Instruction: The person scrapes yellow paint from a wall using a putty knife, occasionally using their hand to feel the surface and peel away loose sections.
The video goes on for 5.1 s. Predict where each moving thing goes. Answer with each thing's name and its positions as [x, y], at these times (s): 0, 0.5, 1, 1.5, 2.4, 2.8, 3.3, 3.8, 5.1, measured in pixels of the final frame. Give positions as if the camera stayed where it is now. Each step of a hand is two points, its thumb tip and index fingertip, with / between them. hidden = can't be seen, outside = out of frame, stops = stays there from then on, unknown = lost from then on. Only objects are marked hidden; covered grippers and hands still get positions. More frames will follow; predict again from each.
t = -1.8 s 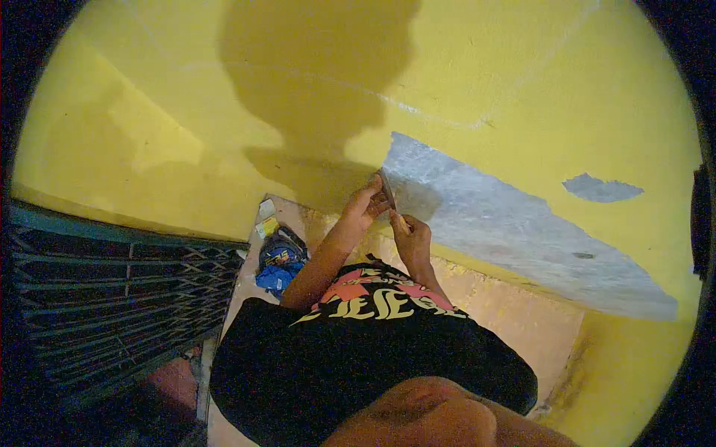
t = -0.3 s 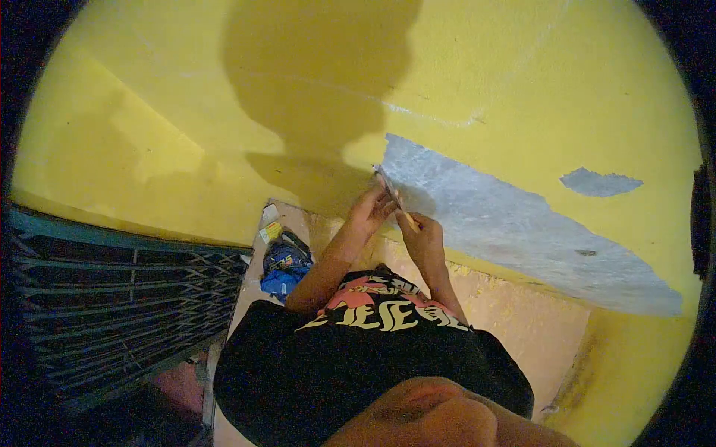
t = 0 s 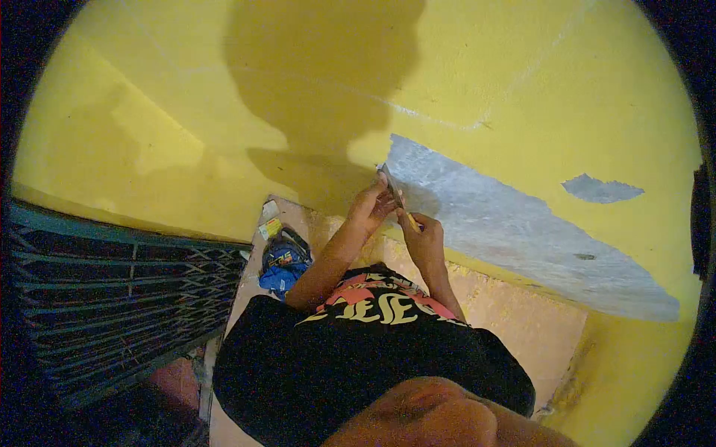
putty knife with yellow handle: [398, 199] [373, 183] [398, 196] [370, 180] [382, 183] [398, 194] [385, 187] [401, 190] [394, 182]
left hand: [383, 181]/[390, 186] [351, 168]/[364, 170] [380, 174]/[391, 179] [361, 172]/[366, 166] [362, 162]/[372, 165] [381, 172]/[391, 176] [365, 165]/[377, 171] [384, 170]/[395, 177] [369, 157]/[387, 169]
right hand: [400, 213]/[406, 223] [378, 199]/[389, 206] [400, 211]/[403, 220] [371, 197]/[383, 204] [387, 200]/[392, 206] [400, 208]/[403, 216] [388, 203]/[395, 212] [402, 204]/[406, 216] [392, 203]/[396, 216]

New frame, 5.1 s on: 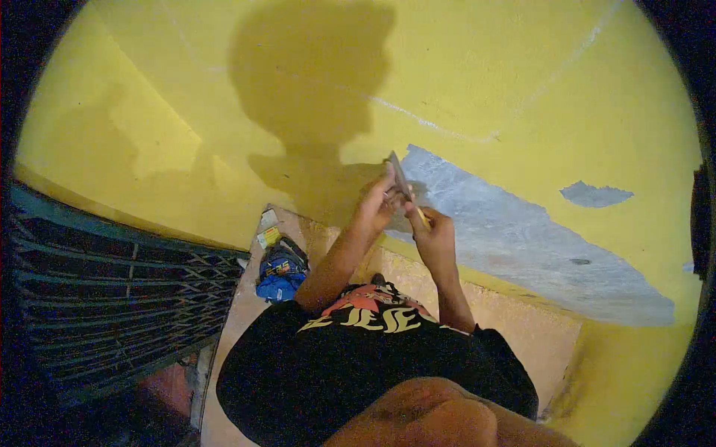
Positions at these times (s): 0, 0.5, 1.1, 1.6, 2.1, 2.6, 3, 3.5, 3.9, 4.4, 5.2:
putty knife with yellow handle: [407, 190] [424, 190] [423, 191] [394, 175] [416, 191] [416, 193] [409, 191] [420, 197] [418, 189] [390, 179] [393, 171]
left hand: [384, 166]/[400, 178] [402, 168]/[416, 176] [404, 166]/[416, 171] [370, 155]/[389, 166] [398, 169]/[413, 180] [397, 170]/[412, 178] [391, 170]/[404, 180] [404, 176]/[414, 184] [399, 170]/[411, 179] [369, 159]/[381, 165] [374, 151]/[385, 156]
right hand: [407, 209]/[410, 221] [428, 201]/[428, 217] [426, 205]/[426, 221] [398, 191]/[404, 206] [416, 208]/[418, 225] [418, 210]/[422, 226] [412, 208]/[412, 222] [420, 215]/[421, 226] [424, 203]/[425, 219] [398, 196]/[395, 207] [400, 190]/[403, 204]

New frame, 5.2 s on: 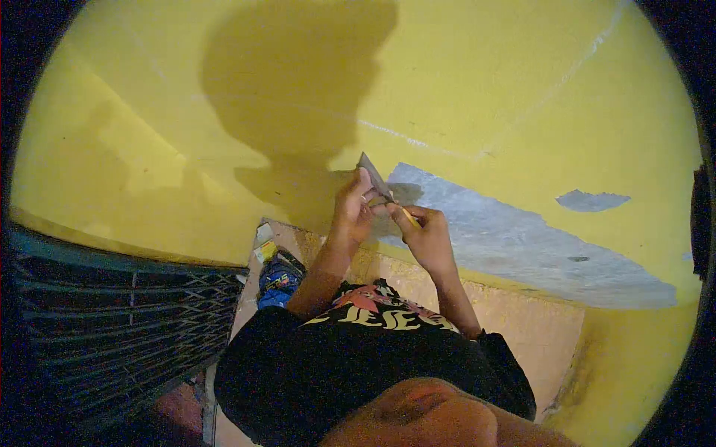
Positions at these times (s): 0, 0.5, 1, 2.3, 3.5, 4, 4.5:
putty knife with yellow handle: [384, 190] [413, 205] [388, 190] [410, 206] [395, 253] [376, 244] [371, 241]
left hand: [363, 170]/[375, 174] [392, 181]/[407, 190] [366, 175]/[384, 178] [391, 184]/[409, 185] [387, 234]/[388, 233] [371, 239]/[367, 234] [363, 244]/[364, 233]
right hand: [392, 210]/[396, 223] [418, 222]/[416, 238] [397, 207]/[404, 218] [411, 222]/[419, 236] [384, 266]/[388, 272] [368, 252]/[371, 254] [362, 248]/[365, 254]

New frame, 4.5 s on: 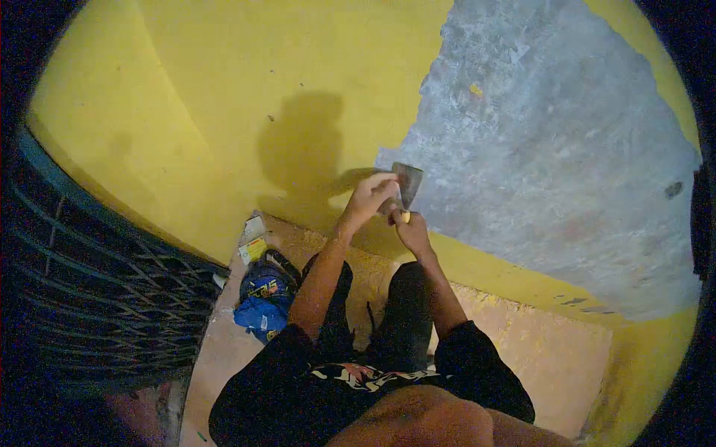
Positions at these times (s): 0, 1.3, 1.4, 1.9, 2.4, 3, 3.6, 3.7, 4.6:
putty knife with yellow handle: [407, 193] [386, 179] [386, 179] [386, 178] [387, 172] [387, 180] [390, 176] stops
left hand: [397, 190]/[397, 179] [385, 154]/[383, 158] [387, 155]/[385, 158] [387, 152]/[384, 153] [387, 147]/[384, 151] [387, 160]/[386, 163] [389, 153]/[386, 157] [390, 153]/[387, 157] [389, 146]/[386, 156]
right hand: [392, 207]/[394, 223] [381, 197]/[374, 206] [382, 197]/[373, 207] [383, 195]/[373, 204] [383, 190]/[374, 195] [384, 197]/[371, 207] [385, 190]/[375, 198] [389, 190]/[380, 198] [391, 187]/[382, 193]

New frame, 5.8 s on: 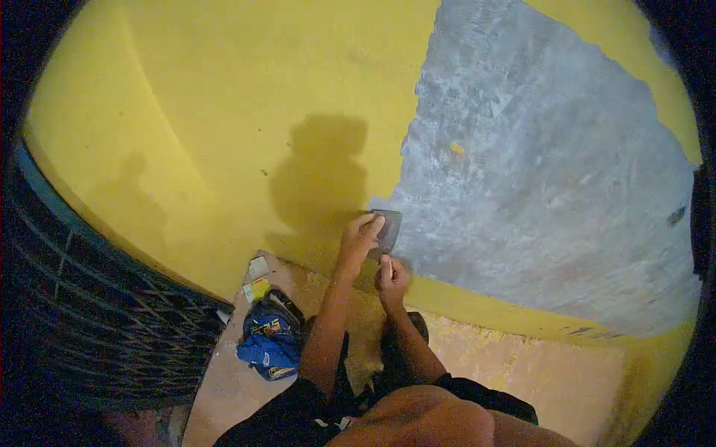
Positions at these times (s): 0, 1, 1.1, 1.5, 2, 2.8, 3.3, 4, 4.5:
putty knife with yellow handle: [386, 239] [387, 251] [393, 260] [390, 287] [384, 283] [385, 232] [383, 232] [378, 231] [375, 229]
left hand: [378, 220]/[377, 220] [385, 228]/[384, 234] [389, 237]/[387, 243] [383, 263]/[389, 262] [378, 264]/[386, 263] [380, 207]/[386, 215] [379, 204]/[384, 211] [374, 206]/[379, 211] [372, 204]/[373, 206]
right hand: [385, 258]/[380, 268] [390, 272]/[379, 280] [394, 282]/[381, 289] [386, 307]/[379, 311] [378, 299]/[372, 307] [382, 252]/[377, 255] [380, 251]/[374, 254] [373, 251]/[367, 254] [372, 247]/[363, 257]

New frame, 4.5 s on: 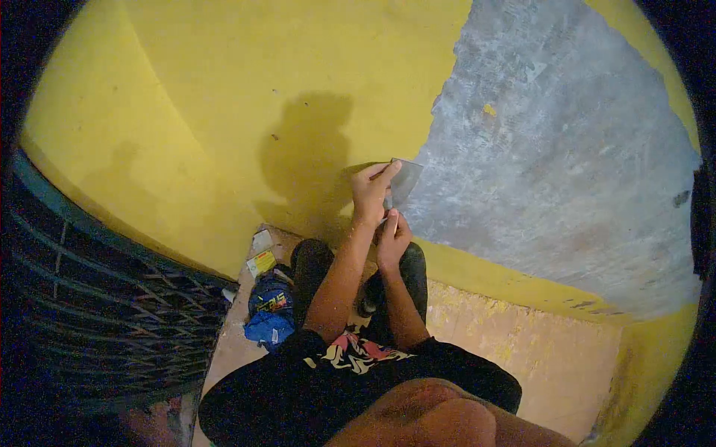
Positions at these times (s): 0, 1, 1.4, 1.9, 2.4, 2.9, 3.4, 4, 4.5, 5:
putty knife with yellow handle: [398, 191] [404, 190] [401, 188] [411, 155] [423, 197] [398, 199] [394, 195] [432, 180] [406, 192] [402, 184]
left hand: [397, 165]/[396, 168] [397, 162]/[397, 164] [398, 159]/[397, 162] [400, 122]/[401, 129] [395, 177]/[387, 179] [394, 172]/[392, 177] [393, 168]/[391, 171] [390, 171]/[383, 178] [404, 165]/[401, 171] [404, 157]/[399, 161]
right hand: [394, 211]/[384, 221] [400, 211]/[392, 216] [393, 208]/[386, 217] [408, 179]/[400, 190] [421, 216]/[414, 227] [396, 215]/[387, 223] [389, 211]/[380, 220] [426, 198]/[415, 209] [402, 210]/[392, 224] [395, 205]/[385, 218]

